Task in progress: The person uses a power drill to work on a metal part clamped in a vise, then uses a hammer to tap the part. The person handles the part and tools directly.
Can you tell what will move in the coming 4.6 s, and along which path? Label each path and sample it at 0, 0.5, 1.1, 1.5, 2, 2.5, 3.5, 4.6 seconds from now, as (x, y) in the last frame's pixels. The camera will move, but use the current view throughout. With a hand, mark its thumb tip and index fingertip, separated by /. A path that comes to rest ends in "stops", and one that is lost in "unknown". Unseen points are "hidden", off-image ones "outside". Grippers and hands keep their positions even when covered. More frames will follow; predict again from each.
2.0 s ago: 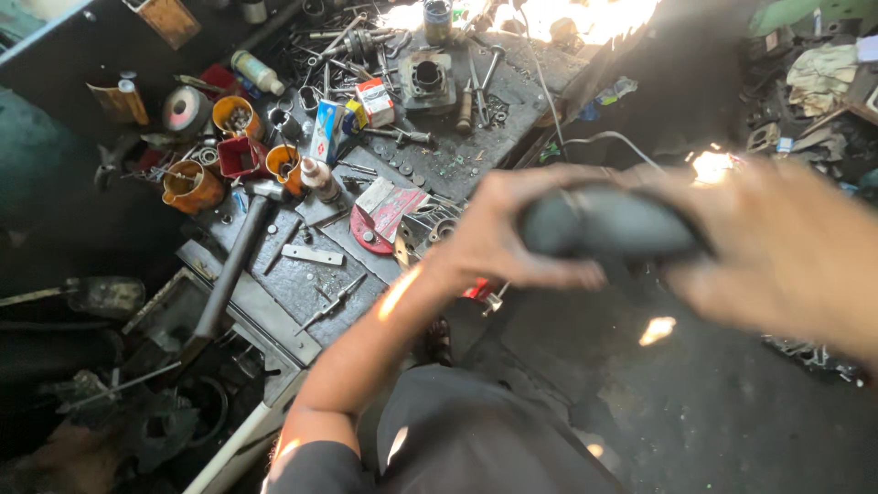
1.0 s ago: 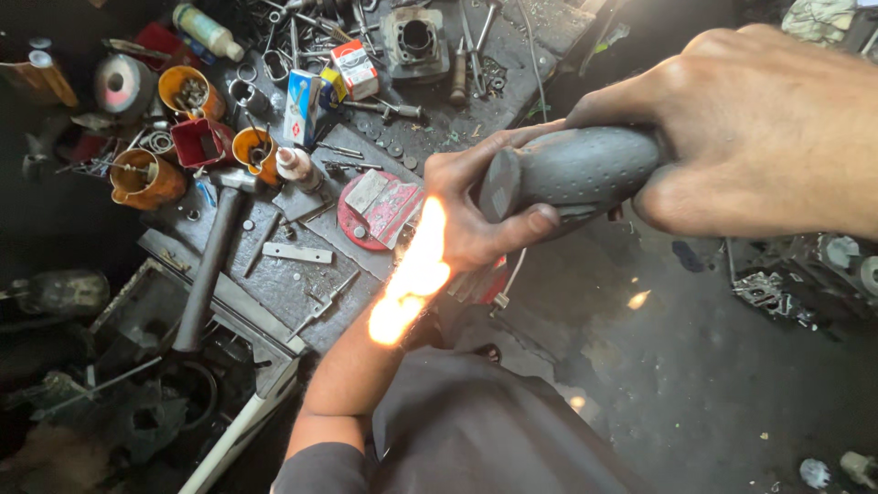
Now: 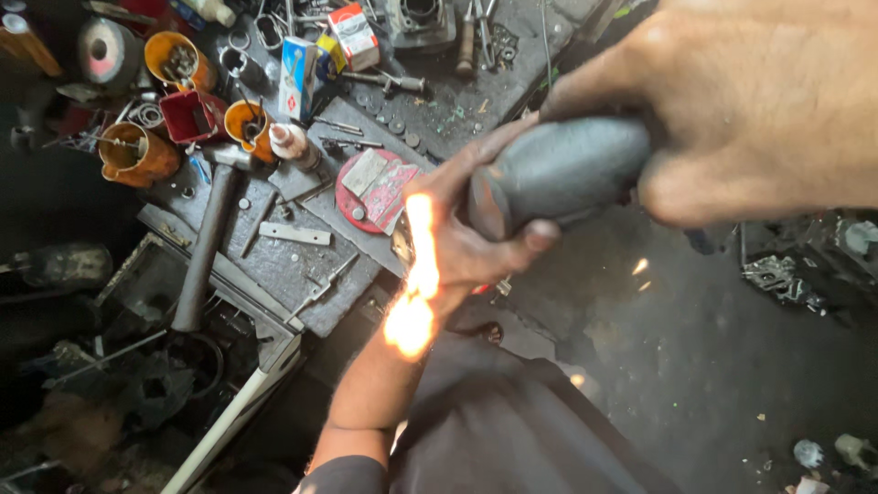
gray corded power drill: (560, 174) (572, 155) (557, 170) (549, 177) (566, 170) (561, 165) (585, 132) (561, 172)
left hand: (565, 223)/(522, 126) (571, 203)/(531, 116) (563, 217)/(513, 126) (562, 223)/(501, 127) (552, 219)/(513, 128) (547, 217)/(522, 125) (554, 179)/(527, 71) (540, 241)/(494, 120)
right hand: (679, 175)/(567, 133) (664, 162)/(564, 119) (671, 159)/(553, 128) (659, 156)/(550, 135) (631, 210)/(529, 118) (612, 217)/(544, 91) (599, 202)/(577, 109) (617, 248)/(629, 168)

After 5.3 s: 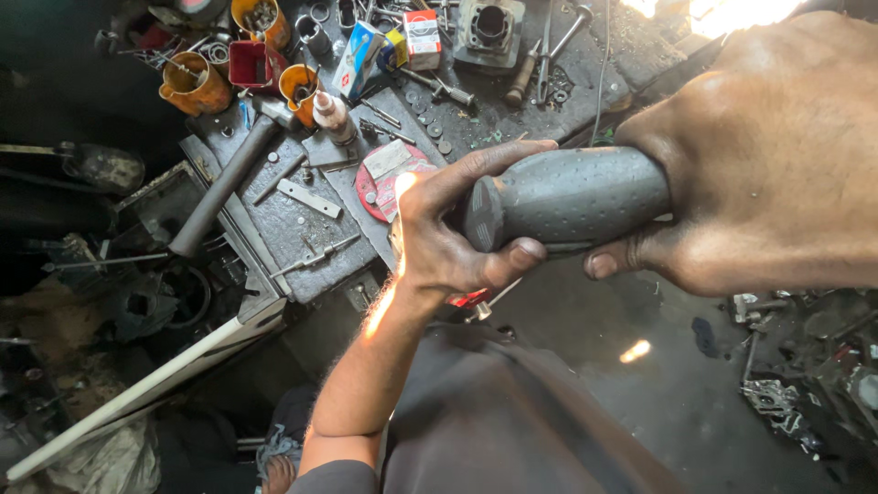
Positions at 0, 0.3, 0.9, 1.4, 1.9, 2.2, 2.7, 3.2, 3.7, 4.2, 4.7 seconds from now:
gray corded power drill: (567, 199) (567, 190) (555, 214) (560, 202) (554, 191) (557, 196) (548, 205) (560, 205) stops
left hand: (542, 247)/(528, 150) (545, 241)/(520, 157) (564, 257)/(504, 166) (570, 248)/(503, 163) (571, 243)/(488, 168) (572, 247)/(490, 168) (558, 261)/(481, 181) (574, 259)/(482, 181) (567, 258)/(483, 175) (574, 257)/(490, 175) (576, 260)/(489, 179)
right hand: (616, 275)/(672, 197) (611, 267)/(655, 187) (649, 229)/(634, 186) (646, 224)/(632, 174) unknown

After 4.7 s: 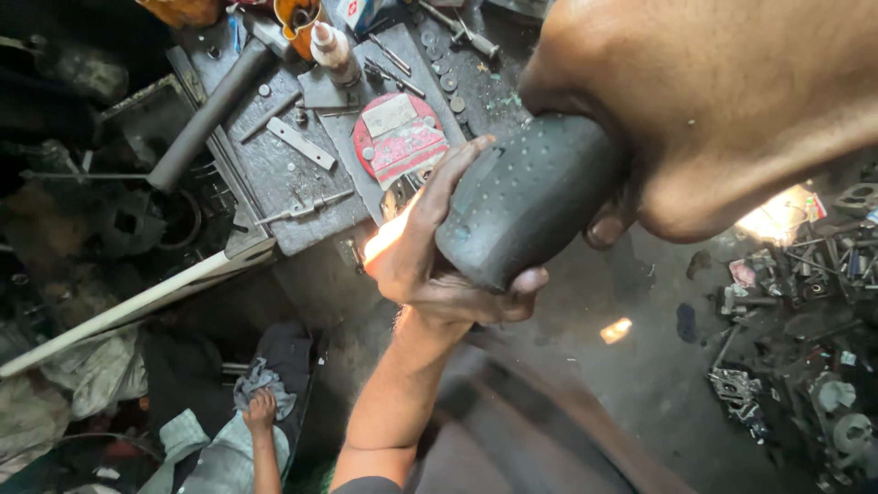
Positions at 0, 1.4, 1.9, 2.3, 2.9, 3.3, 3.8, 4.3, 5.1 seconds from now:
gray corded power drill: (528, 199) (516, 179) (527, 172) (532, 170) (536, 175) (530, 180) (546, 173) (548, 172) (547, 184)
left hand: (539, 257)/(457, 150) (533, 242)/(486, 130) (547, 234)/(492, 125) (554, 236)/(491, 125) (561, 237)/(494, 127) (551, 246)/(485, 128) (561, 247)/(483, 126) (565, 249)/(480, 128) (566, 265)/(472, 139)

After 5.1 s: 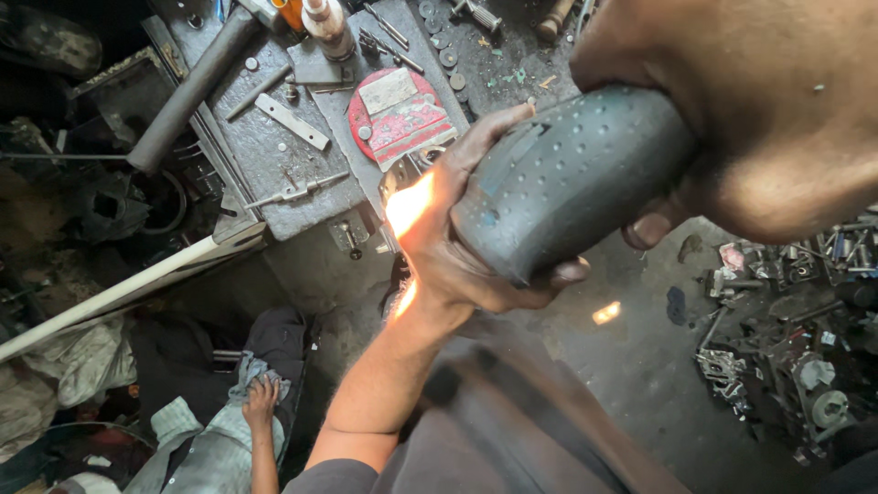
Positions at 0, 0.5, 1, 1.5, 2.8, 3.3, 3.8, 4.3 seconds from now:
gray corded power drill: (569, 181) (542, 212) (566, 219) (538, 188) (565, 130) (669, 44) (645, 66) (658, 89)
left hand: (584, 268)/(491, 130) (587, 281)/(496, 147) (602, 289)/(501, 142) (583, 251)/(495, 127) (521, 173)/(537, 87) (578, 118)/outside (570, 115)/outside (592, 141)/outside
right hand: (655, 237)/(632, 164) (658, 232)/(636, 159) (650, 237)/(614, 139) (644, 243)/(584, 129) (594, 231)/(593, 90) (649, 158)/(642, 78) (655, 153)/(649, 53) (663, 198)/(682, 120)

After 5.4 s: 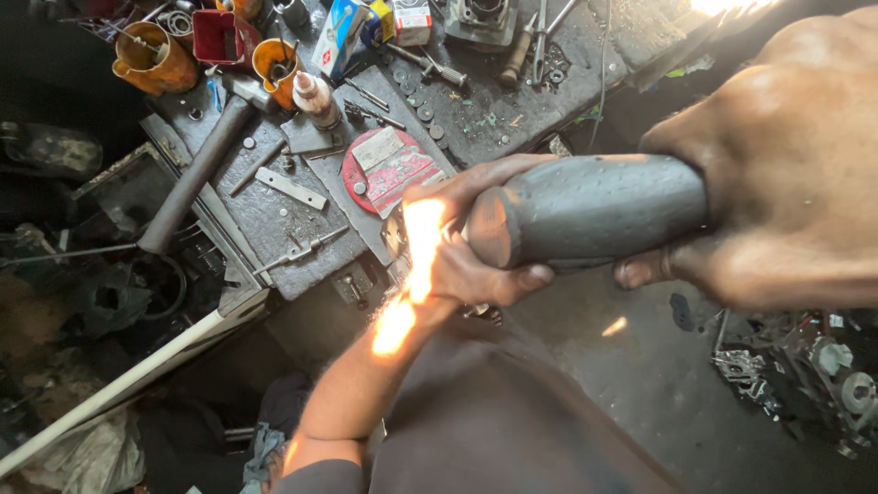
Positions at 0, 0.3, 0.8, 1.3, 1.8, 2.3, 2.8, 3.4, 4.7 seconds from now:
gray corded power drill: (587, 211) (556, 214) (536, 222) (537, 235) (543, 225) (508, 219) (492, 193) (660, 95) (718, 292)
left hand: (550, 273)/(535, 168) (552, 270)/(509, 161) (543, 279)/(486, 166) (541, 294)/(474, 182) (543, 284)/(473, 170) (519, 279)/(465, 174) (489, 254)/(450, 183) (528, 181)/(494, 50) (551, 348)/(542, 317)
right hand: (644, 280)/(667, 213) (622, 263)/(624, 210) (621, 249)/(614, 204) (635, 238)/(623, 202) (626, 243)/(606, 201) (611, 223)/(606, 176) (598, 192)/(607, 142) (797, 132)/(783, 119) (724, 358)/(713, 349)

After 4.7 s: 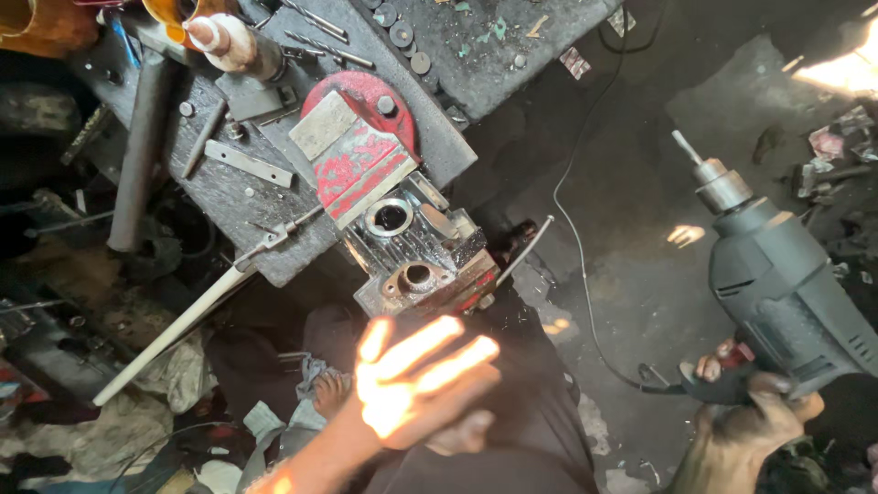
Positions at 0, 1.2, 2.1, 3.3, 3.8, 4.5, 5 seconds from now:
gray corded power drill: (782, 295) (725, 228) (700, 186) (696, 147) (706, 166) (740, 35) outside
left hand: (487, 403)/(486, 362) (405, 384)/(429, 300) (386, 392)/(405, 362) (395, 344)/(374, 337) (421, 335)/(402, 325) (406, 316)/(377, 309) (418, 308)/(387, 305)
right hand: (756, 379)/(748, 361) (725, 304)/(709, 296) (716, 252)/(689, 251) (730, 225)/(673, 231) (743, 247)/(698, 235) (776, 88)/(728, 74) outside

